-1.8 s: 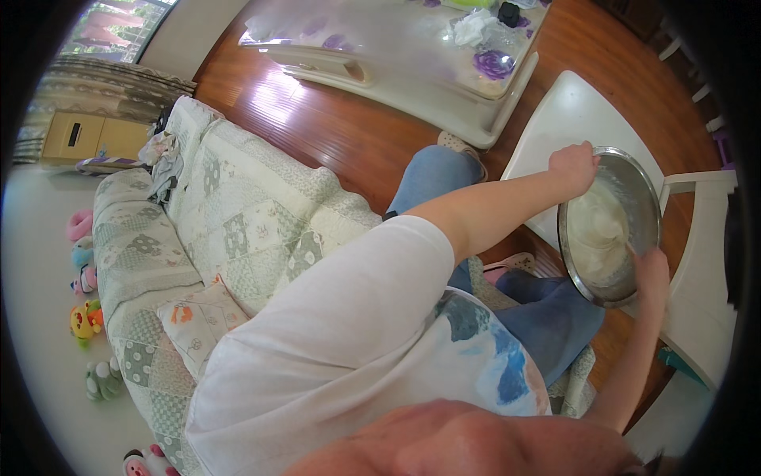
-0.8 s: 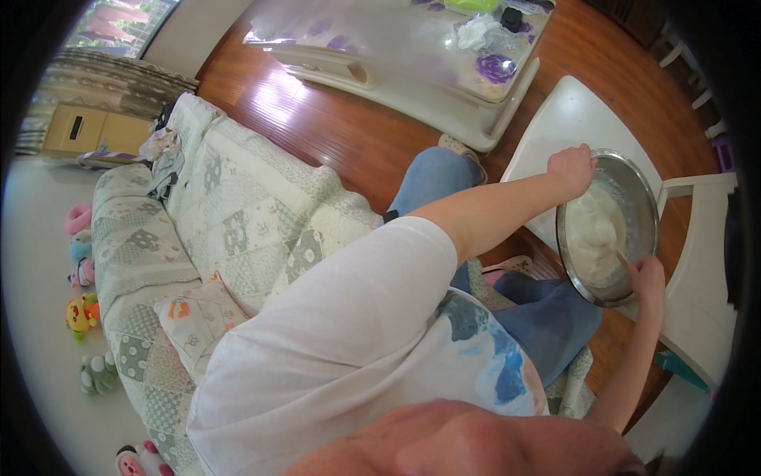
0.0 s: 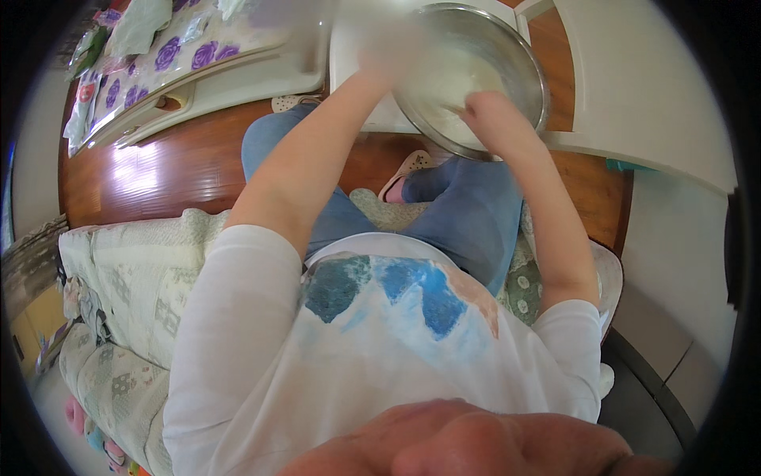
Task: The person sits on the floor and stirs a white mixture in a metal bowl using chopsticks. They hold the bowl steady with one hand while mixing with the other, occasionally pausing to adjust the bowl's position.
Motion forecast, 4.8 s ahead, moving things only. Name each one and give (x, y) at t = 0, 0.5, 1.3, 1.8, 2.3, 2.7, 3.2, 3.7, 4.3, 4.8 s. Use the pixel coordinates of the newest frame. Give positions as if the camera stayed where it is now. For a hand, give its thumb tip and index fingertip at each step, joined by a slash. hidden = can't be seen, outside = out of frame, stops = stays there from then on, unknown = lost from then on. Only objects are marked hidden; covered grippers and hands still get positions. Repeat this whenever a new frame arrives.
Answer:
stainless steel mixing bowl: (470, 81) (468, 80) (474, 93) (482, 92) (480, 91) (473, 82) (461, 73) (461, 70) (450, 67) (450, 67)
pair of wooden chopsticks: (460, 111) (507, 143) (544, 161) (499, 123) (491, 135) (465, 117) (521, 111) (468, 133) (485, 123) (486, 122)
white chair: (380, 105) (380, 105) (380, 105) (380, 105) (380, 105) (380, 105) (380, 105) (380, 105) (380, 105) (356, 45)
left hand: (424, 29)/(407, 35) (396, 34)/(381, 46) (391, 61)/(381, 61) (402, 60)/(389, 57) (398, 56)/(386, 56) (392, 49)/(379, 49) (382, 44)/(369, 47) (384, 43)/(370, 43) (357, 112)/(366, 124) (326, 78)/(332, 88)
right hand: (467, 115)/(473, 113) (528, 173)/(524, 152) (557, 163)/(551, 157) (519, 133)/(515, 128) (514, 134)/(505, 130) (485, 121)/(478, 116) (519, 104)/(519, 97) (473, 131)/(473, 125) (498, 118)/(495, 117) (505, 121)/(501, 121)

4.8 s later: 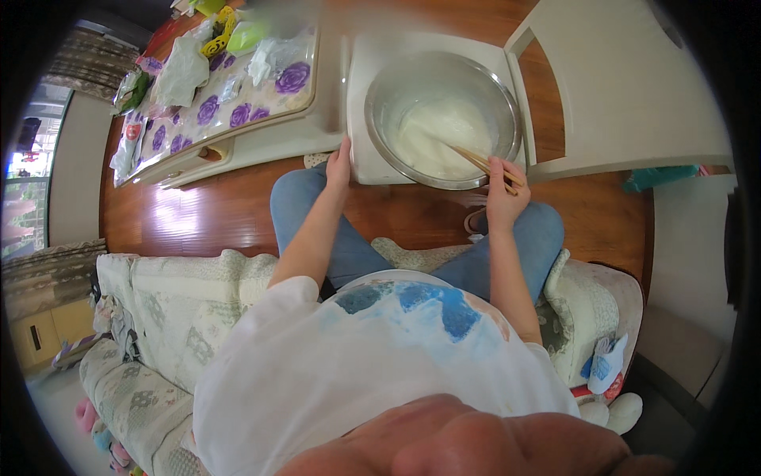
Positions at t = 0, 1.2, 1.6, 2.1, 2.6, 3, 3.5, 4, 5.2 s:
stainless steel mixing bowl: (442, 119) (442, 119) (442, 119) (443, 173) (429, 163) (434, 162) stops
pair of wooden chopsticks: (480, 164) (496, 187) (496, 207) (465, 167) (463, 155) (498, 162) (500, 164) (504, 166) (444, 191)
white chair: (360, 109) (356, 167) (363, 212) stops
left hand: (345, 138)/(353, 147) (369, 200)/(378, 210) (359, 154)/(354, 153) (382, 114)/(380, 114) (389, 103)/(385, 104) (391, 97)/(385, 103) stops
right hand: (496, 161)/(494, 162) (521, 175)/(523, 173) (499, 195)/(496, 190) (453, 162)/(454, 156) (452, 143)/(448, 144) (489, 152)/(487, 151) (496, 153)/(492, 150) (495, 156)/(491, 153) (453, 177)/(449, 175)

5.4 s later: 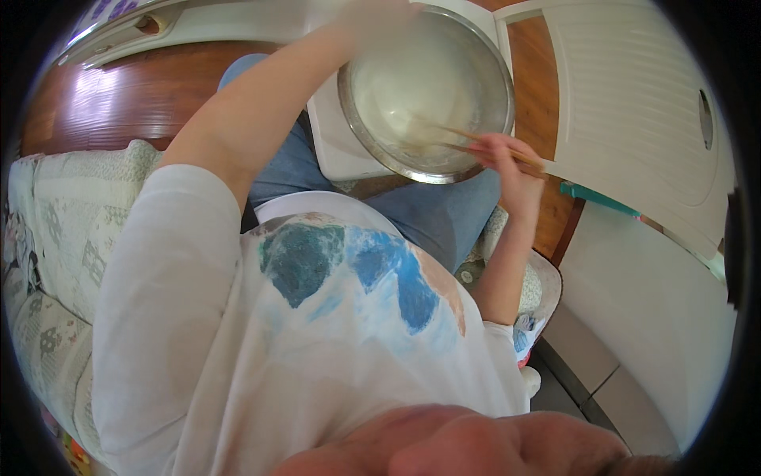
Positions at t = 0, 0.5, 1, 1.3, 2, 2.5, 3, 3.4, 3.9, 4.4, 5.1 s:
pair of wooden chopsticks: (480, 146) (480, 147) (439, 144) (511, 166) (512, 113) (521, 154) (498, 140) (512, 135) (520, 142) (512, 134) (490, 159)
right hand: (491, 136)/(484, 133) (482, 138)/(475, 135) (438, 141)/(434, 134) (519, 164)/(516, 156) (507, 101)/(499, 99) (524, 143)/(511, 139) (491, 129)/(484, 125) (523, 125)/(513, 122) (523, 128)/(513, 125) (519, 130)/(513, 125) (497, 145)/(491, 142)

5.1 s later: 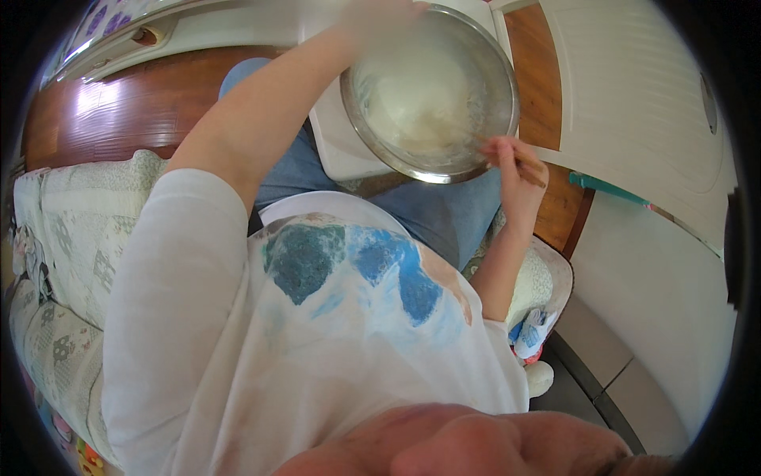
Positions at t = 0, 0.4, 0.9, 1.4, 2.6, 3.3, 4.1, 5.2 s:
pair of wooden chopsticks: (493, 152) (504, 113) (464, 115) (475, 144) (506, 130) (491, 101) (508, 122) (491, 96)
right hand: (500, 137)/(494, 135) (509, 100)/(501, 98) (471, 104)/(463, 101) (486, 130)/(477, 128) (511, 117)/(503, 115) (490, 90)/(484, 87) (517, 110)/(508, 107) (486, 84)/(481, 81)

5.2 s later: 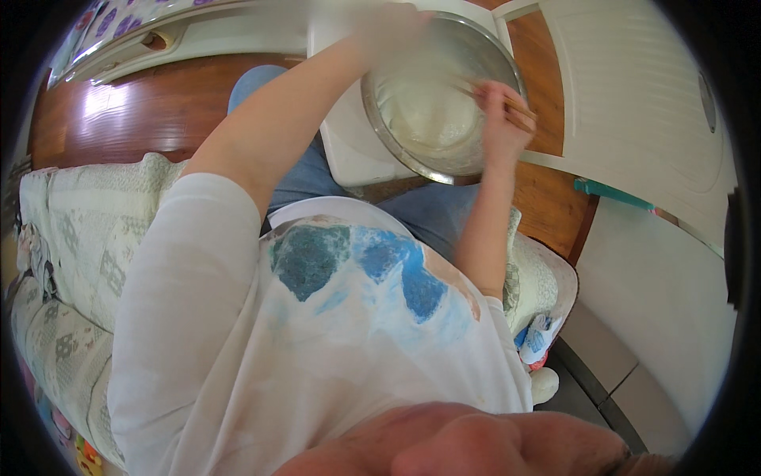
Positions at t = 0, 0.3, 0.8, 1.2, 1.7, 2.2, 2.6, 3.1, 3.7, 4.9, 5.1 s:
pair of wooden chopsticks: (495, 102) (525, 150) (507, 104) (489, 163) (513, 125) (463, 109) (521, 157) (493, 103) (464, 113) (521, 163) (497, 121)
right hand: (489, 91)/(485, 88) (530, 139)/(523, 137) (502, 90)/(497, 85) (493, 149)/(488, 145) (520, 111)/(514, 109) (479, 99)/(472, 97) (528, 143)/(518, 142) (487, 93)/(482, 90) (466, 97)/(459, 94) (529, 151)/(522, 147) (501, 106)/(493, 103)

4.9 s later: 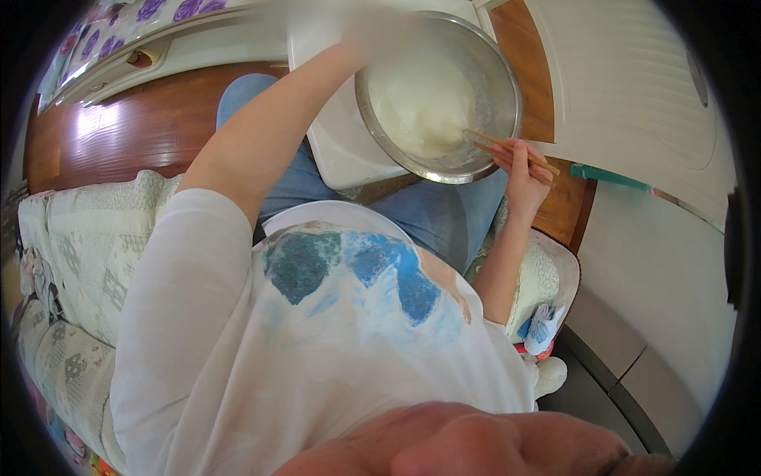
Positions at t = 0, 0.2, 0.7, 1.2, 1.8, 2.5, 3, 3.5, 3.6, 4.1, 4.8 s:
pair of wooden chopsticks: (511, 154) (484, 113) (513, 145) (474, 138) (457, 127) (465, 132) (480, 102) (510, 128) (488, 107) (514, 135) (514, 127)
right hand: (519, 140)/(511, 137) (486, 97)/(478, 95) (519, 130)/(512, 129) (483, 123)/(473, 122) (463, 115)/(453, 115) (470, 117)/(461, 120) (475, 89)/(465, 88) (511, 111)/(503, 108) (489, 95)/(480, 93) (527, 128)/(517, 126) (518, 114)/(511, 112)

